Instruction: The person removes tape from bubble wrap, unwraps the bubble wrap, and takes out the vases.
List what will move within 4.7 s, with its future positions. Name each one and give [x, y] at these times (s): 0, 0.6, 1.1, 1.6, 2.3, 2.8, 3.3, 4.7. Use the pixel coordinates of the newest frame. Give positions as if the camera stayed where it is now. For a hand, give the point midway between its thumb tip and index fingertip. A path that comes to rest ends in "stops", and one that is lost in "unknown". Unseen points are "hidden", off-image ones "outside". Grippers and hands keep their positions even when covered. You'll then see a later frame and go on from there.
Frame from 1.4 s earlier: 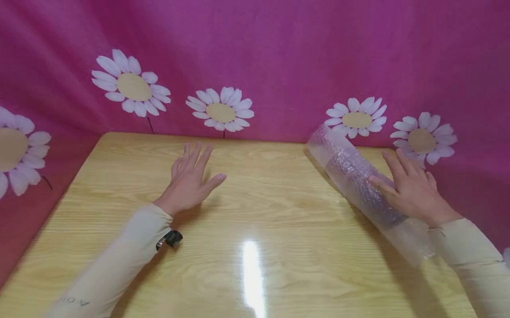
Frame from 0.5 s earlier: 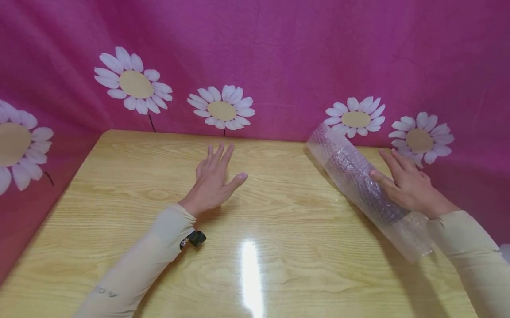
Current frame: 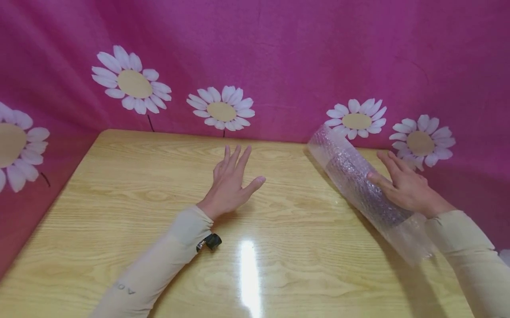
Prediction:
left hand: [260, 162] [280, 164] [297, 168] unknown
right hand: [370, 162] [370, 169] [367, 176] [366, 178] [364, 180] [364, 181] [368, 177] [370, 180]

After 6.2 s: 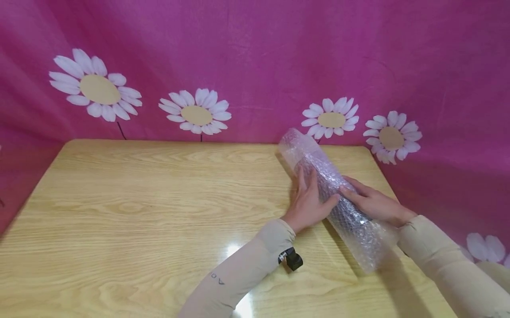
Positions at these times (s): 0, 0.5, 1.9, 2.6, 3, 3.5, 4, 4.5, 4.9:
bubble-wrapped vase bundle: [331, 193] [327, 195] [313, 202] [305, 204] [300, 204] [294, 205] [288, 207] [281, 209] [280, 211]
left hand: [325, 179] [324, 178] [313, 186] [304, 187] [299, 188] [293, 189] [284, 191] [276, 193] [276, 193]
right hand: [339, 181] [334, 185] [320, 189] unknown

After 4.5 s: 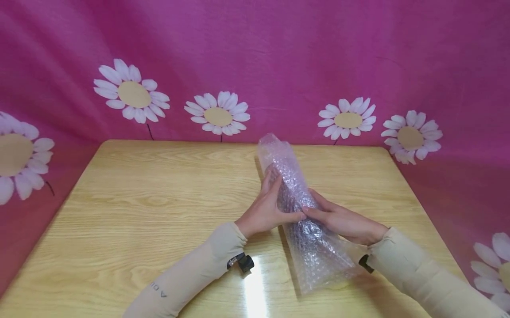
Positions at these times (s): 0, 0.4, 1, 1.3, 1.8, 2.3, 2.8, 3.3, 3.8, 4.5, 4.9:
bubble-wrapped vase bundle: [297, 206] [297, 207] [297, 207] [297, 207] [297, 206] [294, 205] [289, 205] [283, 206] [274, 207] [275, 210] [275, 213]
left hand: [293, 190] [292, 190] [293, 189] [293, 189] [294, 189] [292, 189] [288, 188] [282, 188] [274, 191] [275, 193] unknown
right hand: [307, 195] [308, 196] [315, 205] [316, 203] [315, 198] [307, 193] [301, 196] [294, 196] [287, 199] [287, 202] [287, 205]

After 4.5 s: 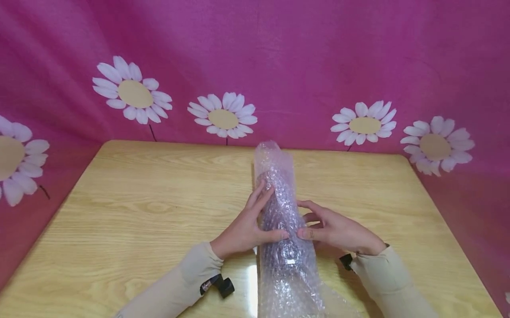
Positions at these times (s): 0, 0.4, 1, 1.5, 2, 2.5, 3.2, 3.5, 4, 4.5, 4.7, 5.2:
right hand: [295, 214] [295, 217] [298, 217] [299, 216] [302, 214] [296, 206] [280, 211] [280, 214] [280, 212] [280, 212] [282, 214] [285, 215]

